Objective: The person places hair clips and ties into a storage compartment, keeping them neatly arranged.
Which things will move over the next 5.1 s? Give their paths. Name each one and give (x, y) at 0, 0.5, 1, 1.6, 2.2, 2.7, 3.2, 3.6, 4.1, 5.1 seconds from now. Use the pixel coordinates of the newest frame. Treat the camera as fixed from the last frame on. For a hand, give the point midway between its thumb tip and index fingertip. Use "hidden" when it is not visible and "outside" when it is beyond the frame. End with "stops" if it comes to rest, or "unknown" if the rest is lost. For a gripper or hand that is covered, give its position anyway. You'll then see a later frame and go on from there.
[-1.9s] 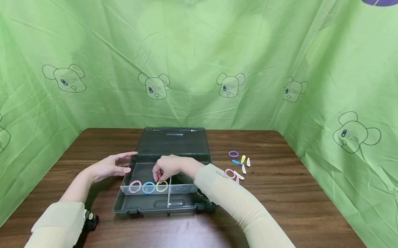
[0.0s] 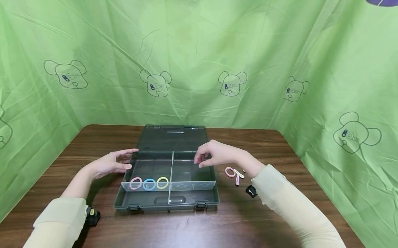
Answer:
pink hair tie: (230, 172) (230, 172) (230, 172) (230, 172) (230, 172) (230, 172) (230, 172) (230, 170) (225, 165) (200, 151)
right hand: (196, 167) (217, 165) (226, 165) (228, 169) (227, 170) (227, 170) (228, 169) (227, 167) (222, 162) (198, 147)

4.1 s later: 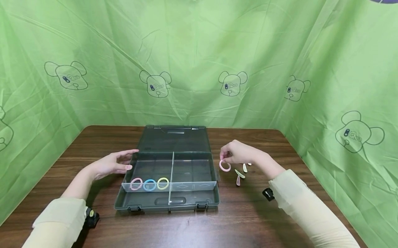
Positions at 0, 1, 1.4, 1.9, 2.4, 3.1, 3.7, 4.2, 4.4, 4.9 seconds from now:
pink hair tie: (225, 165) (200, 152) (182, 154) (166, 157) (154, 157) (145, 166) (144, 171) (143, 173) stops
right hand: (222, 162) (198, 148) (180, 150) (164, 152) (153, 153) (144, 162) (142, 168) (140, 170) stops

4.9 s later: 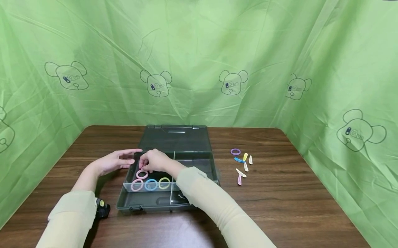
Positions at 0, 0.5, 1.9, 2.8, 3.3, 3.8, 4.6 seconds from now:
right hand: (139, 171) (142, 166) (179, 162) (223, 149) (236, 144) (237, 143) (234, 149)

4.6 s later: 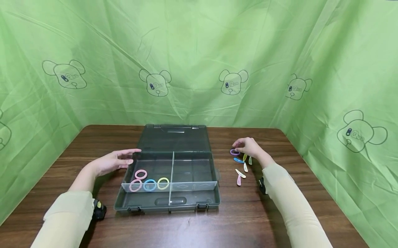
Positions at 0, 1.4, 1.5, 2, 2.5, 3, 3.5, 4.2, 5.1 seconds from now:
purple hair tie: (234, 152) (234, 152) (234, 152) (229, 148) (226, 144) (218, 139) (204, 135) (183, 134) (158, 148)
right hand: (234, 149) (233, 150) (233, 150) (228, 147) (225, 143) (217, 137) (203, 132) (181, 131) (156, 144)

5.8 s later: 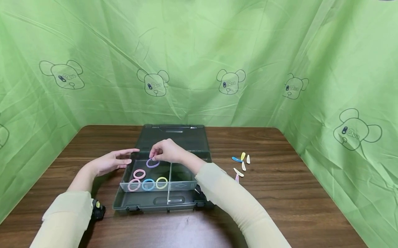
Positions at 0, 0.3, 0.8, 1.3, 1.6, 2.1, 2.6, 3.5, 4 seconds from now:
purple hair tie: (153, 163) (153, 169) (152, 172) stops
right hand: (150, 160) (150, 167) (148, 170) (148, 171) (148, 172) (150, 167) (161, 163) (205, 159) (229, 160)

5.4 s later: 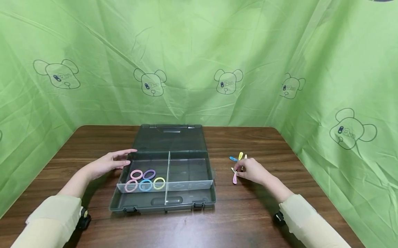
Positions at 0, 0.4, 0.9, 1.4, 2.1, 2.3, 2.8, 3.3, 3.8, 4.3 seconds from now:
cream hair clip: (236, 172) (235, 172) (235, 173) (235, 167) (226, 159) (222, 156) (208, 153) (191, 159) (179, 167) (176, 176)
right hand: (236, 174) (236, 175) (236, 174) (236, 168) (227, 159) (223, 156) (209, 153) (191, 159) (179, 168) (175, 177)

